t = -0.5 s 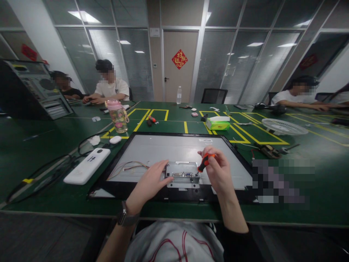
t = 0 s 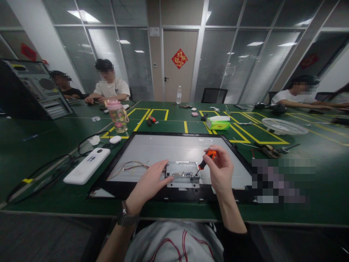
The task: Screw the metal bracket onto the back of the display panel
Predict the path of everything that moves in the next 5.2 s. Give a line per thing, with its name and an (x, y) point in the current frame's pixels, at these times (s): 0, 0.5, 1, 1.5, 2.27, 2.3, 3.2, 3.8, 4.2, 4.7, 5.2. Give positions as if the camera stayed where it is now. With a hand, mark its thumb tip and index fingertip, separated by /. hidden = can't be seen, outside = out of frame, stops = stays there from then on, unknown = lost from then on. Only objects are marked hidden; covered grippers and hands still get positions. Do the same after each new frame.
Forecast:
right hand: (197, 160)/(200, 154) (204, 159)/(199, 157) (203, 158)/(195, 153) (203, 158)/(200, 154) (201, 159)/(198, 153) (202, 158)/(197, 152) (200, 159)/(198, 154) (204, 160)/(199, 158) (203, 159)/(201, 157) (199, 159)/(200, 152) (202, 158)/(199, 152)

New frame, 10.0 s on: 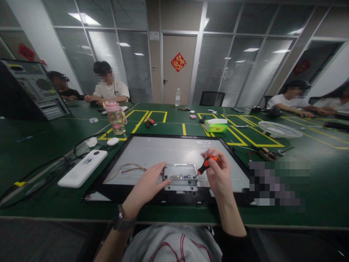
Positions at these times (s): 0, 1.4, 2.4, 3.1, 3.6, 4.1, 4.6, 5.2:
right hand: (200, 163)/(202, 162) (195, 164)/(195, 157) (206, 160)/(197, 158) (197, 164)/(198, 158) (199, 165)/(200, 162) (201, 163)/(197, 162) (202, 161)/(197, 159) (201, 162)/(195, 156)

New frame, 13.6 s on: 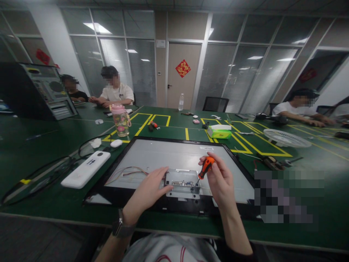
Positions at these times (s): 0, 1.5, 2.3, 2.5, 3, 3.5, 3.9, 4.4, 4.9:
orange and black screwdriver: (203, 171) (205, 170) (206, 172) (202, 170) (201, 168) (187, 168) (185, 169) (175, 172) (179, 168)
right hand: (204, 169)/(199, 161) (209, 167)/(203, 160) (204, 169)/(201, 165) (201, 169)/(196, 161) (195, 167)/(196, 156) (181, 168)/(185, 158) (180, 170)/(183, 159) (170, 175)/(164, 164) (170, 163)/(164, 158)

